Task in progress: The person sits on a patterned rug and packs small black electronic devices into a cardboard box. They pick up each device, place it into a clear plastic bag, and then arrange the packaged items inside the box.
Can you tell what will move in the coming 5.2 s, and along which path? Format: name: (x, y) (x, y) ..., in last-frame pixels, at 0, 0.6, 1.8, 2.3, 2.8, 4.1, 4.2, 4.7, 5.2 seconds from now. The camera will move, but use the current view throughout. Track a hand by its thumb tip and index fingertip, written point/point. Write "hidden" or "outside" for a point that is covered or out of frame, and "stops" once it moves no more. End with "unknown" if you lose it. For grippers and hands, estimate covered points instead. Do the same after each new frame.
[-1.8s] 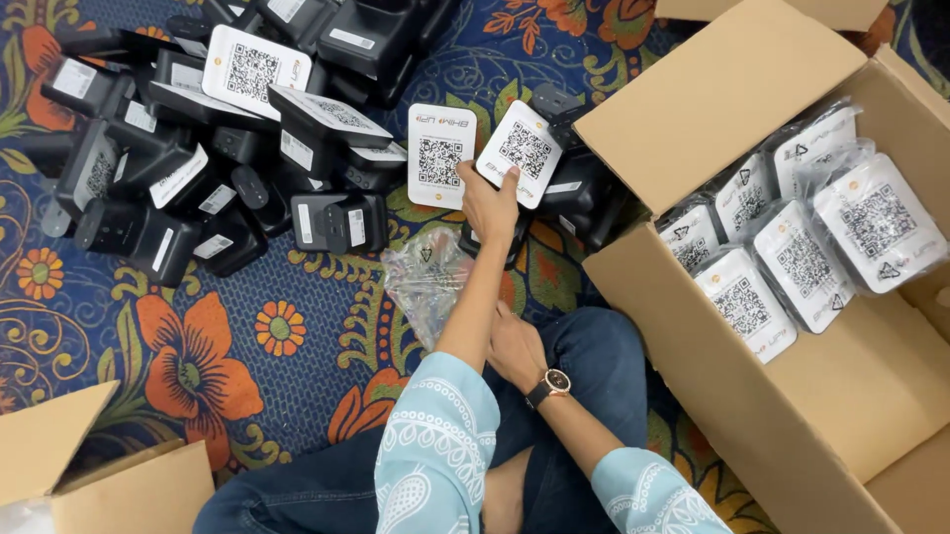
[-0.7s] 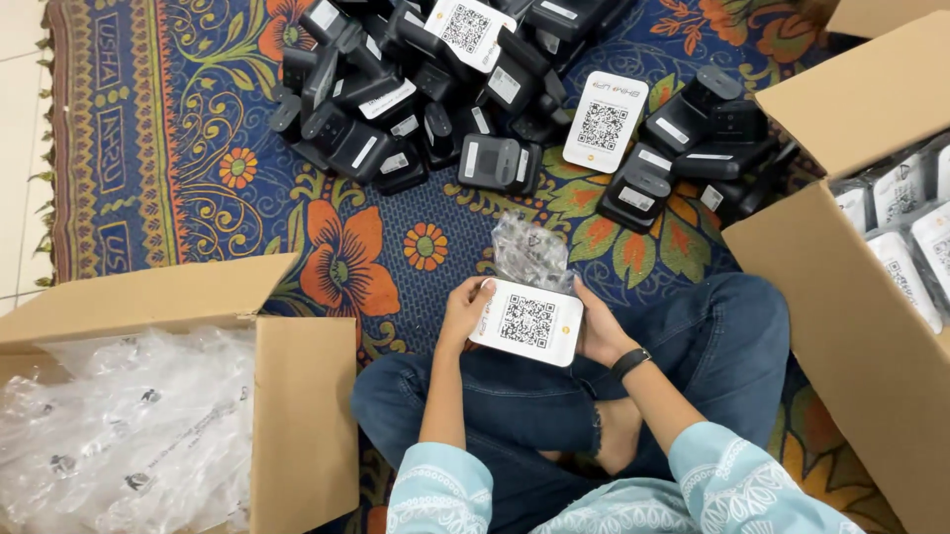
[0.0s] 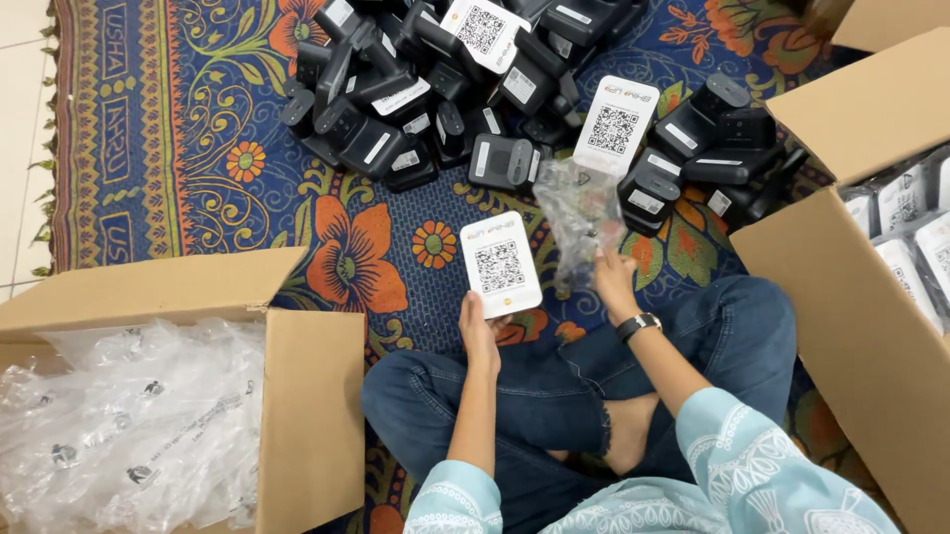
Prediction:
black device with white QR code face: (500, 266) (529, 279) (592, 317) (551, 286) (523, 272) (570, 275) (568, 273) (578, 273) (558, 272)
clear plastic bag: (579, 215) (578, 215) (573, 214) (572, 212) (534, 214) (569, 302) (567, 302) (576, 295) (559, 289)
left hand: (474, 293)/(486, 286) (500, 290)/(513, 283) (555, 311)/(552, 298) (514, 295)/(514, 282) (488, 290)/(501, 288) (542, 308)/(529, 292) (539, 307)/(524, 294) (534, 317)/(534, 300) (548, 315)/(529, 306)
right hand: (597, 255)/(593, 245) (572, 229)/(584, 232) (567, 254)/(597, 268) (567, 232)/(558, 214) (563, 297)/(533, 266) (572, 309)/(560, 300) (569, 307)/(555, 300) (589, 304)/(575, 302) (554, 298)/(546, 289)

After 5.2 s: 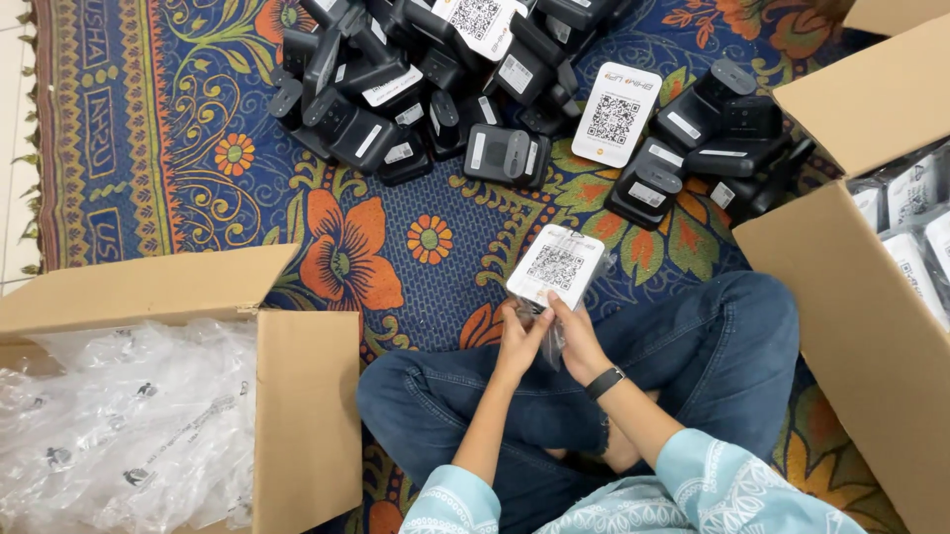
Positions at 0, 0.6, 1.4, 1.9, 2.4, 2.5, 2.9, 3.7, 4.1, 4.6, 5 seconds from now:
black device with white QR code face: (557, 267) (532, 310) (568, 309) (637, 291) outside outside outside outside outside outside outside
clear plastic bag: (558, 285) (526, 321) (574, 317) (631, 288) outside outside outside outside outside outside outside
left hand: (547, 312)/(527, 303) (502, 311)/(513, 314) (563, 322)/(552, 305) (563, 322)/(535, 290) outside outside outside outside outside outside outside
right hand: (553, 294)/(545, 285) (534, 339)/(505, 287) (563, 318)/(548, 269) (649, 267)/(653, 268) outside outside outside outside (940, 336)/(948, 347) outside outside

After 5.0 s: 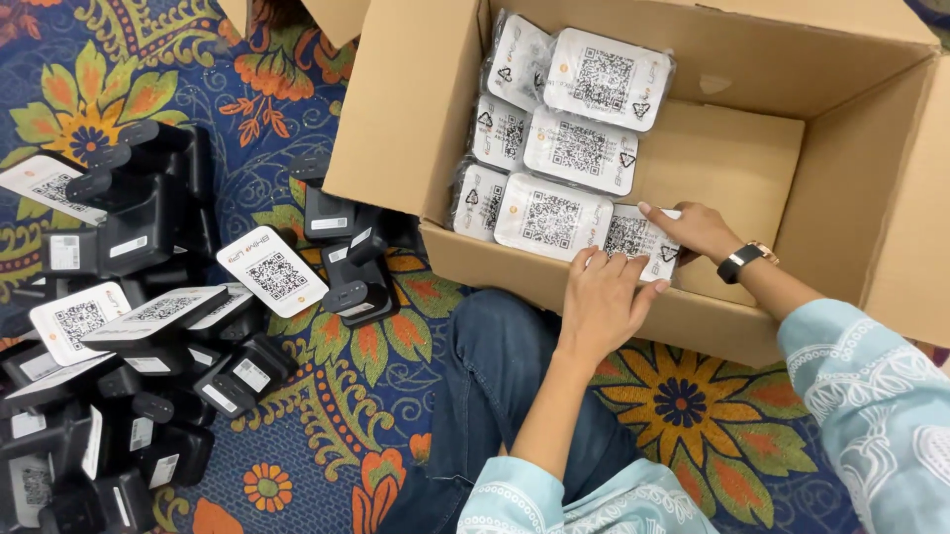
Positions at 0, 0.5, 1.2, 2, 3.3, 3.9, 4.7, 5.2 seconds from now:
black device with white QR code face: (635, 242) (631, 240) (642, 267) stops
clear plastic bag: (640, 243) (636, 242) (646, 267) stops
clear plastic bag: hidden hidden hidden hidden outside (400, 457) (356, 471) (354, 441)
left hand: (662, 282)/(645, 259) (660, 289)/(639, 264) (580, 370)/(542, 328) outside outside outside outside/(286, 528) (261, 481)/(258, 466)
right hand: (642, 209)/(669, 227) (636, 233)/(665, 218) (660, 226)/(675, 199) outside outside (381, 419)/(378, 411) (377, 381)/(397, 382) (404, 408)/(396, 397)

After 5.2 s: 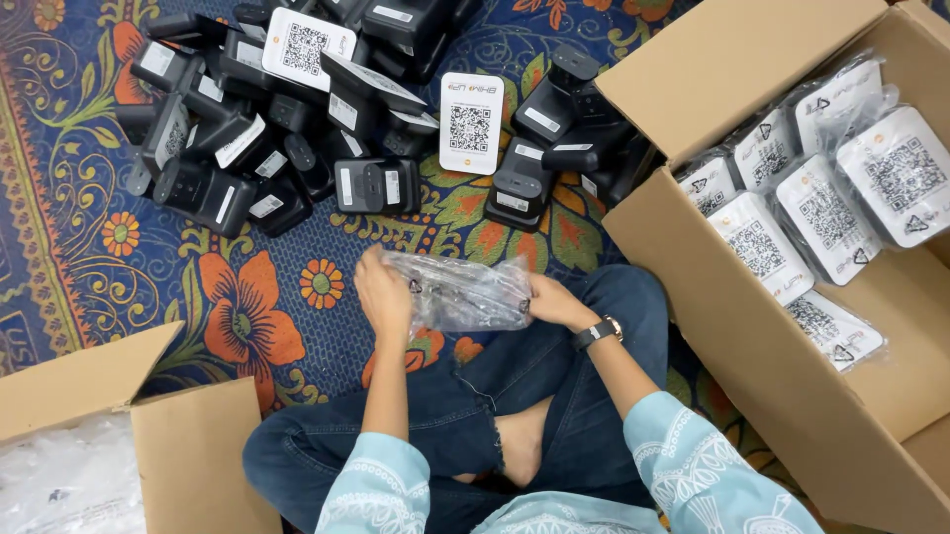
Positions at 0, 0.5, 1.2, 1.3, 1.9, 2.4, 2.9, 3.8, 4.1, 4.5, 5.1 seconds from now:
black device with white QR code face: (520, 184) (521, 171) (466, 215) (427, 242) (436, 345) (424, 295) (420, 312) (465, 338) (439, 334) (447, 342) (445, 361)
clear plastic bag: (457, 292) (450, 301) (468, 309) (472, 302) (428, 275) (465, 267) (482, 256) (419, 272) (427, 265) (465, 274) (430, 272)
left hand: (380, 263)/(382, 251) (524, 211)/(533, 174) (463, 252)/(441, 226) (397, 249)/(390, 233) (381, 325)/(405, 338) (415, 334)/(392, 329) (411, 331)/(400, 328) (438, 390)/(421, 366) (402, 371)/(395, 351) (398, 364)/(404, 347) (410, 370)/(402, 352)
right hand: (510, 299)/(504, 288) (525, 284)/(521, 273) (504, 291)/(516, 290) (515, 279)/(530, 280) (433, 311)/(430, 302) (416, 297)/(420, 292) (455, 291)/(456, 285) (409, 316)/(416, 310) (415, 304)/(415, 297) (445, 294)/(443, 294) (391, 356)/(391, 343)

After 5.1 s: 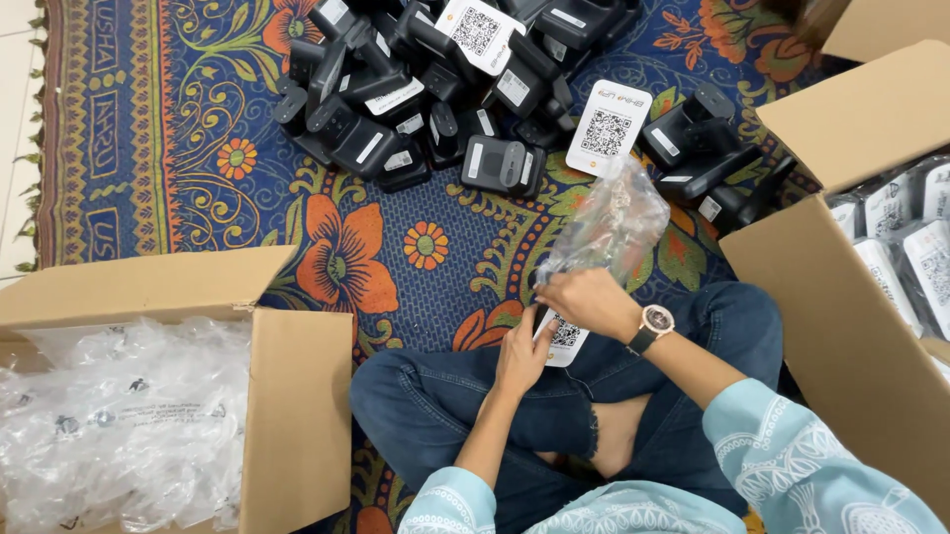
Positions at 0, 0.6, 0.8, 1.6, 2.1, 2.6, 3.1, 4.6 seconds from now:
black device with white QR code face: (563, 329) (562, 298) (555, 300) (568, 314) (580, 317) (582, 331) (581, 324) (593, 308)
clear plastic bag: (609, 230) (599, 224) (581, 197) (610, 249) (605, 263) (587, 259) (546, 273) (558, 251)
left hand: (553, 322)/(541, 305) (541, 321)/(528, 305) (541, 315)/(526, 300) (539, 319)/(535, 307) (521, 305)/(519, 301) (518, 306)/(519, 301) (519, 310)/(517, 308) (532, 308)/(529, 303)
right hand: (545, 302)/(543, 291) (545, 323)/(534, 285) (595, 263)/(634, 232) (585, 298)/(563, 296) (595, 295)/(577, 292) (591, 305)/(574, 309) (584, 293)/(570, 312) (600, 286)/(588, 291)

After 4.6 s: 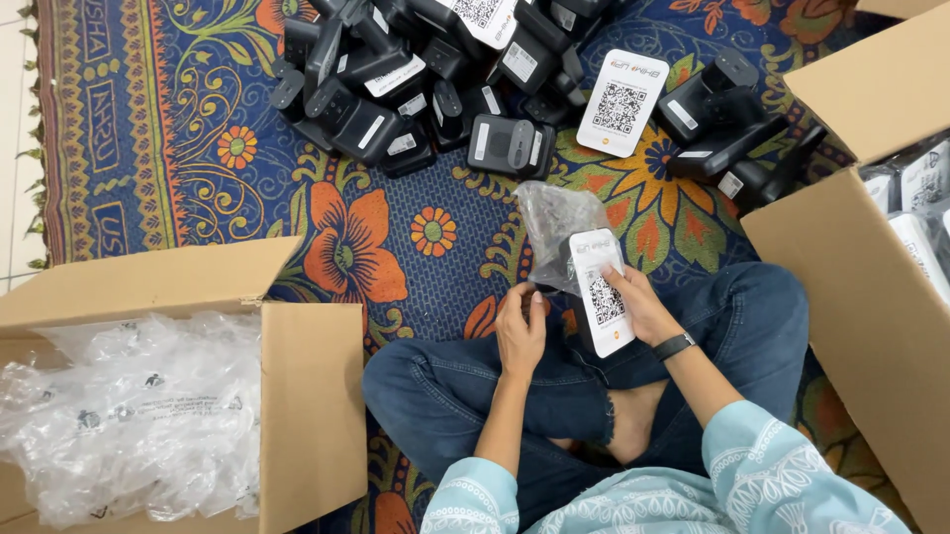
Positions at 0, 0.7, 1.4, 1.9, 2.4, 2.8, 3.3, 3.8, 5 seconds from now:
black device with white QR code face: (598, 291) (585, 273) (555, 262) (553, 255) (546, 249) (570, 256) (627, 226) (591, 264) outside
clear plastic bag: (561, 234) (575, 230) (555, 225) (542, 235) (541, 263) (551, 273) (618, 246) (597, 271) (949, 380)
left hand: (536, 294)/(533, 288) (565, 303)/(544, 287) (542, 299)/(544, 300) (529, 306)/(527, 287) (541, 298)/(540, 286) (499, 286)/(514, 293) (563, 317)/(562, 321) (600, 314)/(594, 295) (920, 322)/(907, 299)
right hand: (605, 268)/(594, 274) (605, 251)/(602, 248) (582, 267)/(610, 217) (520, 333)/(498, 307) (584, 247)/(594, 237) (579, 282)/(572, 274) (629, 252)/(625, 243) (623, 275)/(619, 265) outside

